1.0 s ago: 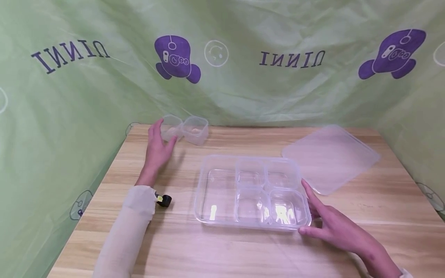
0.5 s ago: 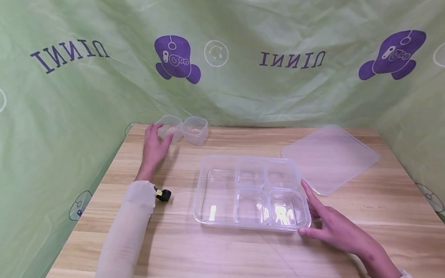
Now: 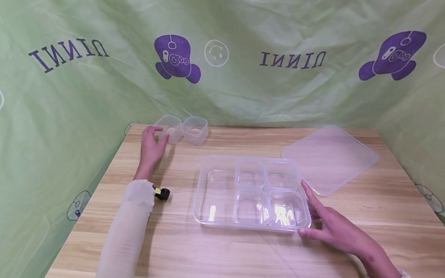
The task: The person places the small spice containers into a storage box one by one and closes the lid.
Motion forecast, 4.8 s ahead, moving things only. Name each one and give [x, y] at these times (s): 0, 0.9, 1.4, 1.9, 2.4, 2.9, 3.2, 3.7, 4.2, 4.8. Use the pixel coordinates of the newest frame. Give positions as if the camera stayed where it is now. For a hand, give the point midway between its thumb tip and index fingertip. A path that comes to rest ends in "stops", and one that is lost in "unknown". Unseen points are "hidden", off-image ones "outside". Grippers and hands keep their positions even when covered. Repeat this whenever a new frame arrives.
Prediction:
small clear plastic container: [169, 129] [166, 129] [160, 124] [156, 121] [163, 119] [175, 122] [182, 126] [200, 142] [214, 155] [218, 166]
left hand: [163, 133] [161, 135] [155, 133] [150, 132] [157, 133] [167, 137] [172, 140] [187, 156] [198, 167] [203, 176]

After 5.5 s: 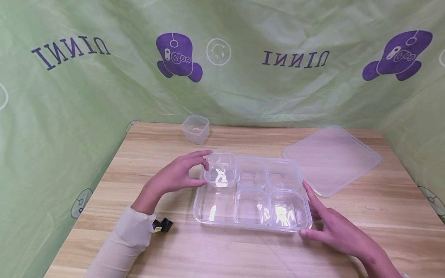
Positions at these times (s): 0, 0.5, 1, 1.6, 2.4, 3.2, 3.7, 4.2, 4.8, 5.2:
left hand: [206, 179] [206, 180] [207, 180] [206, 181] [206, 183] [208, 181] [211, 175] [201, 151] [190, 138] [192, 134]

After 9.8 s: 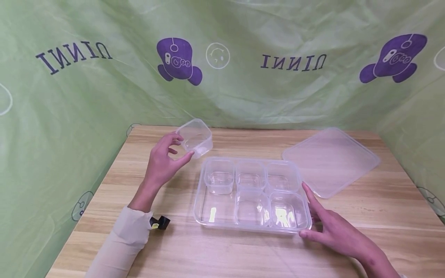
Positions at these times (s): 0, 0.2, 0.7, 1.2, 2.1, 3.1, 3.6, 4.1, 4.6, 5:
small clear plastic container: [195, 139] [196, 140] [202, 149] [207, 161] [214, 182] [216, 198] [216, 203] [216, 205] stops
left hand: [186, 147] [186, 148] [190, 159] [193, 169] [198, 190] [202, 206] [201, 209] [201, 214] stops

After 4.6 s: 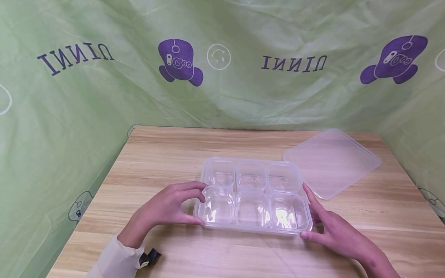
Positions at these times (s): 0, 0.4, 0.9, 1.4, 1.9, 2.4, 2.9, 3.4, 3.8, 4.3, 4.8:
left hand: [203, 217] [204, 216] [204, 215] [202, 212] [204, 213] [206, 211] [209, 207] [206, 198] [207, 184] stops
right hand: [305, 212] [304, 211] [304, 212] [305, 212] [305, 212] [304, 212] [304, 212] [304, 212] [305, 212] [306, 207] [317, 189]

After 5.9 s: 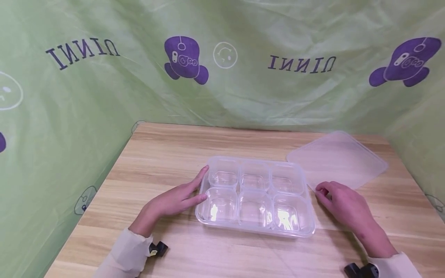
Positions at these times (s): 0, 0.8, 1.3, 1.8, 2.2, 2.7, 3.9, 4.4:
translucent storage box lid: [337, 164] [338, 159] [346, 163] [350, 156] [351, 142] [349, 137] [348, 129] [342, 119]
left hand: [205, 181] [207, 180] [209, 189] [210, 190] [214, 186] [214, 186] [214, 186] [212, 177]
right hand: [318, 193] [321, 190] [327, 189] [342, 172] [345, 154] [361, 151] [404, 137] [404, 129]

